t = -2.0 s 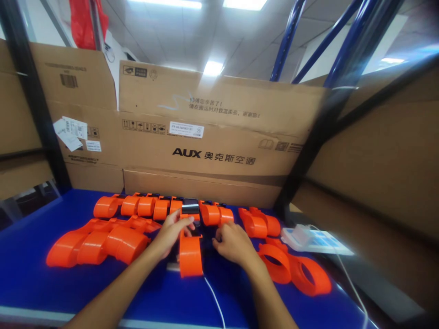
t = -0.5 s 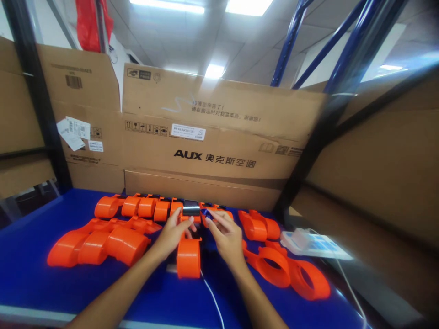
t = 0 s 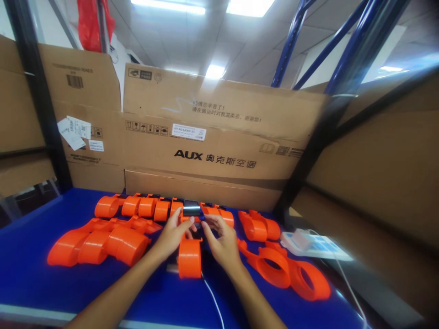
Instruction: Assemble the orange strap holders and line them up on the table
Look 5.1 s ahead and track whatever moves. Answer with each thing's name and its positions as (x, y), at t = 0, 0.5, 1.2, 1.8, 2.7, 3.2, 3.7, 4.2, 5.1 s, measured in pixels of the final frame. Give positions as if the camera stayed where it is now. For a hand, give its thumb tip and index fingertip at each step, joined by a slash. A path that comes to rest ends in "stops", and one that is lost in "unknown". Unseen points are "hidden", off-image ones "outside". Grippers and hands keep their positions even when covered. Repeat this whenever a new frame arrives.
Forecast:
orange plastic strap holder: (189, 250) (191, 252) (192, 262) (186, 260) (185, 258) (186, 266) (183, 262) (204, 236) (198, 223)
dark blue strap: (204, 223) (205, 230) (209, 228) (203, 228) (219, 252) (220, 230) (213, 220) (206, 217) (208, 225)
left hand: (195, 216)/(194, 212) (198, 220)/(194, 213) (204, 233)/(203, 211) (202, 226)/(204, 216) (198, 221)/(202, 215) (197, 226)/(204, 219) (194, 218)/(202, 218) (191, 218)/(188, 205) (188, 222)/(188, 201)
right hand: (203, 223)/(203, 217) (204, 226)/(205, 231) (213, 219)/(208, 209) (211, 219)/(210, 219) (231, 233)/(229, 234) (234, 214)/(231, 212) (215, 224)/(216, 214) (212, 226)/(210, 213) (204, 236)/(209, 211)

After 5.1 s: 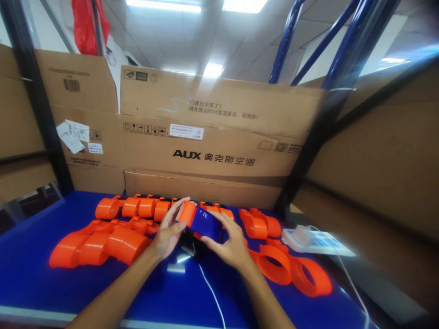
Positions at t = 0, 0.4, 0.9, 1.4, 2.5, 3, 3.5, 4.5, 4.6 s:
orange plastic strap holder: (198, 222) (198, 216) (195, 216) (209, 245) (247, 208) (242, 221) stops
orange plastic strap holder: (255, 225) (255, 225) (255, 225) (255, 225) (255, 225) (256, 224) (257, 223) (202, 215) (191, 222)
dark blue strap: (206, 224) (205, 227) (203, 227) (205, 219) (239, 196) hidden hidden hidden hidden
left hand: (187, 221)/(187, 200) (192, 220)/(184, 206) (190, 219)/(183, 205) (190, 224)/(190, 218) (173, 201)/(184, 200) (178, 205)/(187, 208) (181, 206)/(189, 209) (187, 210)/(188, 203) (185, 209)/(186, 206)
right hand: (204, 235)/(208, 210) (203, 234)/(207, 212) (202, 234)/(207, 210) (218, 220)/(207, 225) (243, 205)/(253, 215) (242, 208)/(251, 207) (255, 223)/(261, 215) (204, 236)/(216, 232) (196, 242)/(205, 234)

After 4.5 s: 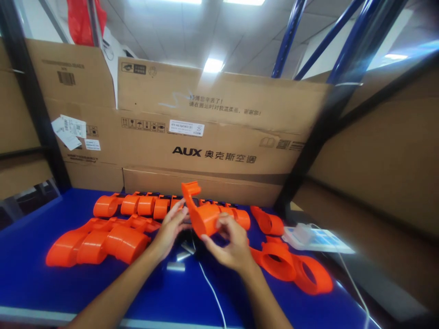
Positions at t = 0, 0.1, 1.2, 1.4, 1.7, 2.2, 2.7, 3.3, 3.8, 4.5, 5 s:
orange plastic strap holder: (204, 215) (191, 222) (174, 230) (171, 228) (180, 238) (189, 246) (190, 250) (196, 257) (198, 255) (188, 242) (189, 242)
small silver metal piece: (188, 248) (188, 248) (192, 240) (192, 239) (207, 212) (210, 208) (212, 209) (207, 211) (198, 209) (186, 199) (188, 199)
left hand: (187, 208)/(188, 201) (185, 207)/(186, 203) (171, 201)/(182, 219) (167, 199)/(178, 217) (183, 207)/(185, 222) (187, 209)/(188, 228) (190, 212)/(190, 223) (197, 218)/(199, 221) (200, 219)/(200, 217) (182, 206)/(183, 220) (184, 206)/(183, 220)
right hand: (205, 234)/(216, 230) (196, 240)/(205, 233) (192, 246)/(191, 247) (196, 240)/(195, 241) (210, 215)/(209, 215) (215, 212)/(213, 213) (215, 212)/(213, 215) (212, 214)/(206, 214) (209, 218)/(202, 206) (198, 238)/(199, 229) (203, 239)/(199, 234)

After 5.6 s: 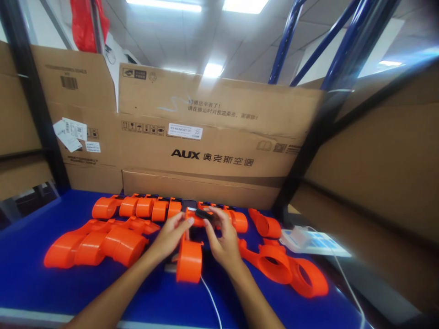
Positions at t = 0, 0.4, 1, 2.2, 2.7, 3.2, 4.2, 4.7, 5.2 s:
orange plastic strap holder: (189, 255) (192, 259) (189, 254) (189, 253) (188, 255) (188, 255) (189, 258) (185, 262) (183, 265)
dark blue strap: hidden hidden hidden (208, 221) (205, 217) (202, 221) (200, 230) (204, 224) (200, 230)
glossy black clip: (205, 216) (199, 216) (187, 212) (188, 211) (189, 211) (189, 212) (192, 217) (192, 217) hidden
left hand: (193, 218)/(191, 225) (196, 221)/(195, 226) (190, 220)/(188, 228) (190, 219)/(188, 226) (192, 220)/(192, 217) (191, 219)/(191, 217) (194, 224)/(193, 223) (194, 224)/(196, 214) (200, 234)/(203, 218)
right hand: (206, 221)/(208, 207) (206, 221)/(203, 214) (215, 219)/(210, 216) (205, 223)/(209, 222) (208, 219)/(213, 212) (201, 225)/(202, 218) (203, 229)/(202, 232) (213, 221)/(209, 218) (205, 222)/(205, 216)

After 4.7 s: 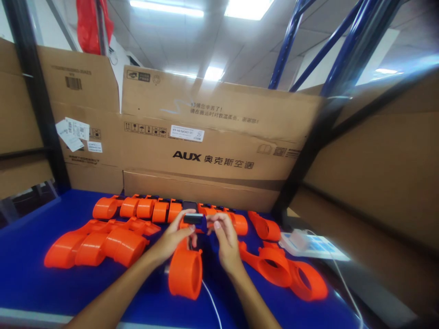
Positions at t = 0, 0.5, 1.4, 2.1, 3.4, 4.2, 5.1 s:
orange plastic strap holder: (186, 263) (184, 266) (181, 264) (184, 277) (201, 241) (198, 222) (202, 258)
dark blue strap: (204, 226) (201, 231) (214, 256) (211, 244) (200, 224) (201, 233) (202, 232)
glossy black clip: (193, 218) hidden hidden hidden hidden hidden (186, 227)
left hand: (194, 226)/(196, 216) (201, 236)/(204, 220) (194, 225)/(199, 221) (201, 241)/(206, 230) (191, 229)/(188, 206) (192, 228)/(186, 215) (191, 234)/(196, 227)
right hand: (214, 223)/(209, 220) (206, 223)/(206, 218) (234, 243)/(229, 242) (221, 223)/(219, 221) (206, 234)/(204, 215) (199, 242)/(203, 218) (210, 233)/(198, 243)

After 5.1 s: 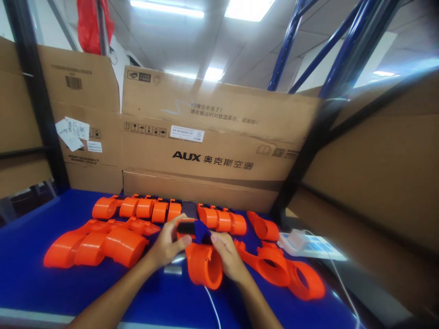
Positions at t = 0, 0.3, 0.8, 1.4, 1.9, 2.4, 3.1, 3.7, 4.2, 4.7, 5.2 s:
orange plastic strap holder: (202, 258) (199, 257) (189, 224) (242, 203) (258, 215) (254, 219) (253, 224) stops
orange plastic strap holder: (268, 267) (268, 267) (268, 267) (268, 267) (268, 267) (268, 267) (268, 267) (263, 256) (224, 238) (180, 228) (178, 239)
dark blue strap: (202, 232) (201, 228) (180, 211) (232, 185) (250, 203) hidden hidden hidden hidden hidden hidden
glossy black clip: (186, 228) (184, 220) (165, 201) hidden hidden hidden hidden hidden hidden hidden hidden
left hand: (191, 234)/(196, 227) (189, 223)/(189, 224) (169, 202)/(175, 208) (161, 201)/(180, 206) (182, 212)/(184, 215) (191, 221)/(192, 224) (194, 225)/(194, 229) (195, 226)/(195, 230) (198, 233)/(196, 211) (180, 210)/(180, 207) (179, 208)/(175, 209)
right hand: (210, 233)/(198, 244) (213, 231)/(199, 232) (199, 244)/(203, 219) (250, 212)/(256, 207) (258, 211)/(270, 215) (251, 212)/(264, 216) (249, 228)/(250, 228) (246, 245)/(244, 246) (208, 218)/(212, 222) (198, 213)/(198, 218) (185, 260)/(183, 255)

